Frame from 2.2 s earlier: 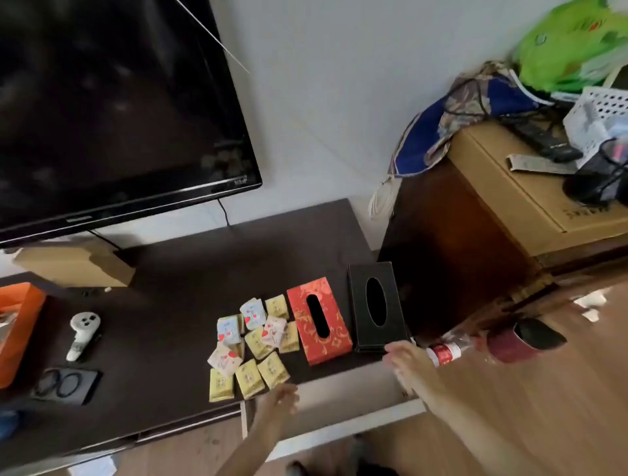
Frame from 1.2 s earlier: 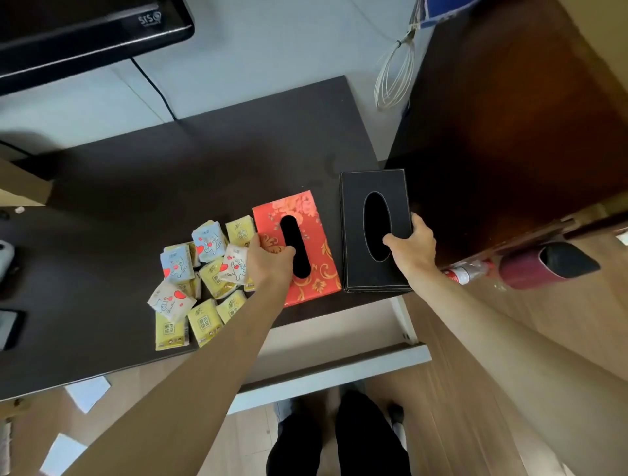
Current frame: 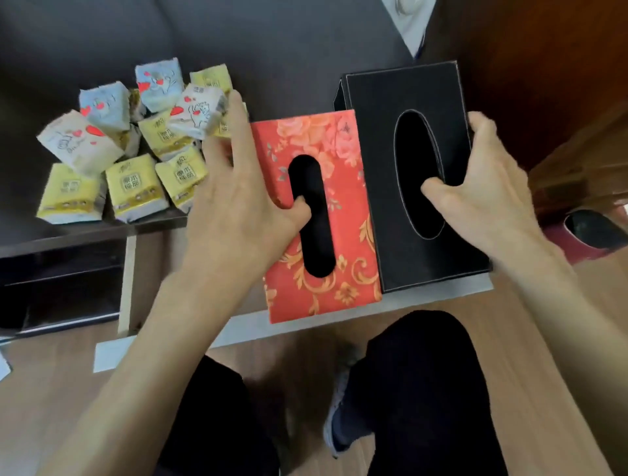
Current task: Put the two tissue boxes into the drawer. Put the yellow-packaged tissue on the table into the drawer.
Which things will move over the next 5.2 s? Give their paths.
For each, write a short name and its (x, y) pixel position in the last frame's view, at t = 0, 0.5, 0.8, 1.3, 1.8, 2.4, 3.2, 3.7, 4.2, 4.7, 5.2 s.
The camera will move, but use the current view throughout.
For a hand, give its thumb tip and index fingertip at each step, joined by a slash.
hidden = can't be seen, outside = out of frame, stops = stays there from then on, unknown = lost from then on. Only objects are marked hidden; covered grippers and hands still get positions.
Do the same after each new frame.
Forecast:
red floral tissue box: (314, 216) (329, 279) (343, 349) (312, 327) (311, 328) (329, 335) (327, 341) stops
black leather tissue box: (416, 177) (436, 239) (452, 300) (410, 308) (407, 311) (416, 304) (403, 292) stops
drawer with silver front: (285, 294) (285, 294) (285, 294) (285, 294) (300, 309) stops
yellow tissue pack: (136, 187) (136, 187) (136, 187) (136, 187) (136, 187) (136, 187) (136, 187) (146, 186) (153, 207) (198, 289) (208, 294)
yellow tissue pack: (182, 178) (182, 178) (182, 178) (182, 178) (182, 178) (182, 178) (182, 178) (193, 180) (199, 193) (232, 271) (242, 285)
left hand: (302, 194)/(235, 95) (312, 251)/(270, 203) (326, 307)/(285, 275) (301, 288)/(270, 272) (307, 276)/(300, 258) (317, 280)/(313, 269) (297, 305)/(301, 281) (150, 219)/(147, 197) (164, 235)/(147, 214) (213, 313)/(190, 279) (212, 314)/(201, 286)
right hand: (427, 179)/(456, 122) (437, 233)/(474, 192) (453, 286)/(487, 247) (411, 290)/(439, 248) (393, 267)/(389, 214) (406, 253)/(385, 214) (376, 242)/(368, 221) (196, 201)/(180, 175) (197, 226)/(198, 196) (227, 297)/(231, 269) (249, 309)/(244, 283)

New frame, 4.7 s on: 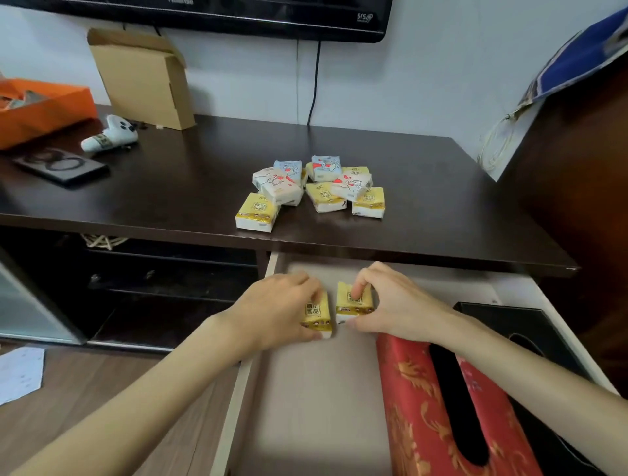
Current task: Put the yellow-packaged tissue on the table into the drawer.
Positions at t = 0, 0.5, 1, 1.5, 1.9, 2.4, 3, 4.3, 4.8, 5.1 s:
yellow tissue pack: (315, 313) (316, 325) stops
yellow tissue pack: (353, 302) (349, 325) (349, 326) (356, 329) stops
yellow tissue pack: (257, 212) (257, 212) (257, 212) (257, 212) (256, 220) (264, 225) (316, 384) (319, 374) stops
yellow tissue pack: (369, 201) (369, 201) (369, 201) (369, 201) (372, 208) (383, 211) (360, 373) (360, 381) stops
pale pink cartoon tissue pack: (277, 185) (277, 185) (277, 185) (277, 185) (277, 185) (277, 185) (277, 185) (277, 185) (273, 209) (266, 208)
pale pink cartoon tissue pack: (350, 185) (350, 185) (350, 185) (350, 185) (350, 185) (350, 185) (350, 185) (350, 185) (351, 185) (370, 180)
left hand: (328, 336)/(314, 300) (319, 342)/(312, 315) (328, 347)/(320, 318) (278, 234)/(285, 219) (259, 233)/(260, 210) (278, 243)/(261, 221) (325, 421)/(313, 372) (328, 375)/(326, 332) (287, 209)/(267, 200) (274, 202)/(261, 194)
right hand: (346, 323)/(354, 299) (353, 351)/(350, 324) (347, 354)/(348, 328) (363, 222)/(356, 218) (369, 218)/(373, 206) (370, 226)/(388, 212) (354, 399)/(361, 364) (339, 371)/(357, 333) (339, 194)/(351, 173) (356, 190)/(371, 163)

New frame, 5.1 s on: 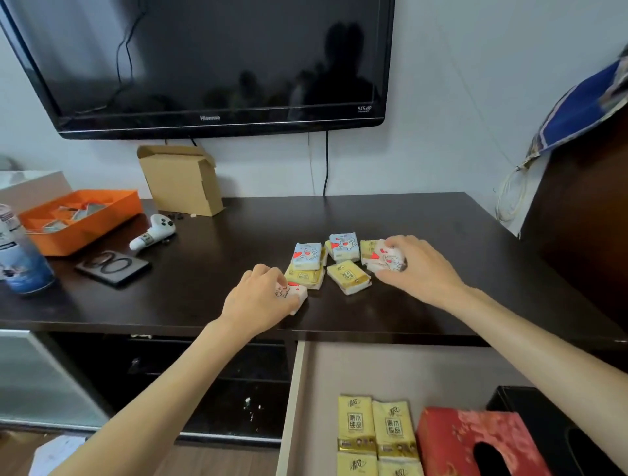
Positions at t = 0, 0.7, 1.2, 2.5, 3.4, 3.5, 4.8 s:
yellow tissue pack: (305, 278) (305, 278) (305, 278) (331, 307) outside outside outside
yellow tissue pack: (348, 277) (348, 277) (348, 277) (379, 307) outside outside outside
pale pink cartoon tissue pack: (387, 258) (407, 282) stops
blue cartoon tissue pack: (306, 256) (299, 236) (280, 249) (273, 256) stops
blue cartoon tissue pack: (343, 246) (344, 245) (346, 229) stops
left hand: (297, 291)/(285, 282) (306, 246)/(292, 230) (288, 246)/(276, 236) (339, 327)/(330, 303) outside outside (369, 475)/(368, 419)
right hand: (374, 271)/(386, 241) (341, 256)/(337, 224) (342, 236)/(345, 219) (369, 324)/(379, 302) outside outside (412, 438)/(402, 440)

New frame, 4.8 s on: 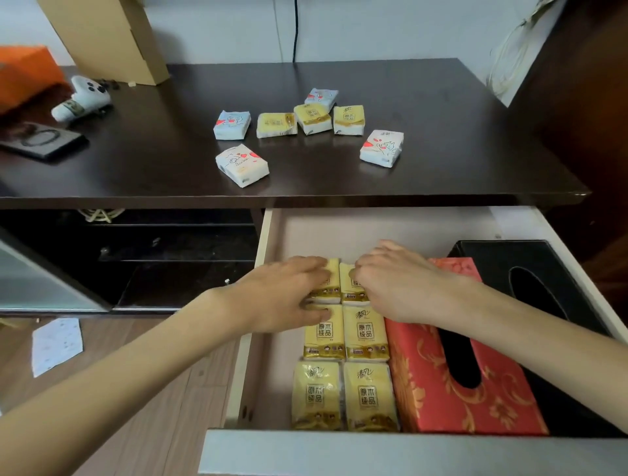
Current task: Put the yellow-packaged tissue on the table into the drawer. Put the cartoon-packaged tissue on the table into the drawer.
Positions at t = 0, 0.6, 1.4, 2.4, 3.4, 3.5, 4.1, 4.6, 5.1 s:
yellow tissue pack: (313, 118) (313, 118) (318, 115) (318, 242) (320, 277) stops
yellow tissue pack: (348, 119) (348, 119) (347, 119) (382, 205) (359, 279) stops
pale pink cartoon tissue pack: (242, 165) (242, 165) (242, 165) (242, 165) (242, 165) (242, 165) (253, 163) (304, 245) (325, 335)
pale pink cartoon tissue pack: (382, 147) (382, 147) (382, 147) (382, 147) (382, 147) (382, 147) (374, 148) (364, 243) (370, 330)
left hand: (332, 312)/(333, 273) (327, 280)/(332, 264) (319, 131)/(307, 108) (322, 271)/(322, 227) (330, 294)/(333, 241) (327, 254)/(327, 211) (263, 182)/(250, 143) (309, 278)/(322, 217) (331, 366)/(343, 308)
right hand: (373, 284)/(364, 288) (358, 251)/(351, 259) (340, 127)/(340, 104) (377, 229)/(378, 196) (346, 260)/(352, 256) (351, 223)/(355, 225) (370, 167)/(374, 121) (356, 273)/(348, 214) (359, 355)/(342, 301)

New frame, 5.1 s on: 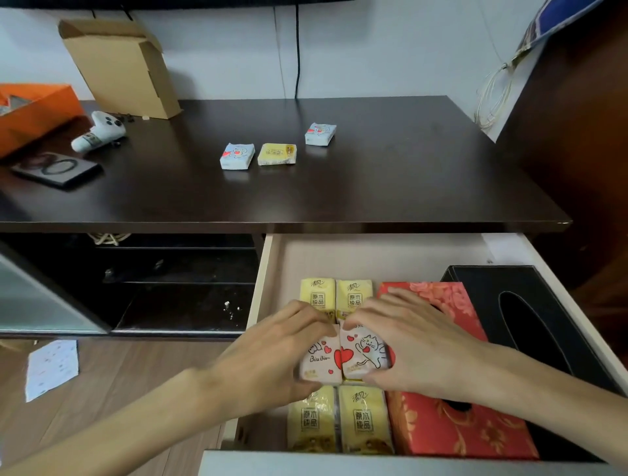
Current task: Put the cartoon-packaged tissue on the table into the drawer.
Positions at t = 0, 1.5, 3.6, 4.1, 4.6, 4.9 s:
blue cartoon tissue pack: (237, 156) (242, 156) (313, 408) (320, 417) (322, 419) (320, 413)
blue cartoon tissue pack: (320, 134) (319, 134) hidden hidden (370, 420) (369, 414)
left hand: (326, 389)/(338, 331) (250, 175)/(245, 135) (306, 440)/(325, 378) (311, 429)/(333, 386) (314, 401)/(325, 397) (314, 348)/(328, 341)
right hand: (353, 377)/(338, 324) (317, 150)/(325, 122) unknown

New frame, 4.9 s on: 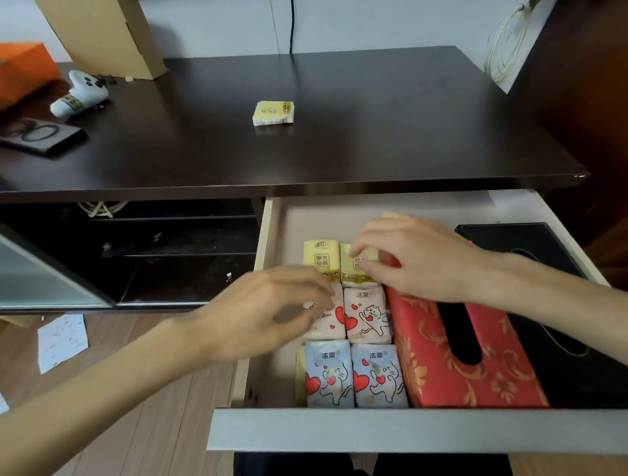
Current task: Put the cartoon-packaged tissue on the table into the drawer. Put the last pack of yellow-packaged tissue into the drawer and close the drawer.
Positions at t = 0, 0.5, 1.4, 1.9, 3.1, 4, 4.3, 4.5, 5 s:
yellow tissue pack: (274, 113) (274, 113) (274, 110) (288, 136) (360, 247) (360, 247) (360, 236) (360, 232) (370, 244)
left hand: (321, 308)/(334, 302) (342, 294)/(337, 246) (279, 213)/(284, 220) (278, 226)/(287, 229) (311, 350)/(317, 337) (347, 342)/(336, 279) (355, 247)/(363, 221) (363, 253)/(369, 216) (376, 255)/(364, 199)
right hand: (357, 262)/(351, 257) (353, 291)/(353, 258) (285, 123)/(284, 100) (289, 146)/(304, 139) (402, 330)/(392, 303) (470, 360)/(446, 283) (432, 297)/(422, 250) (432, 295)/(422, 260) (469, 307)/(452, 267)

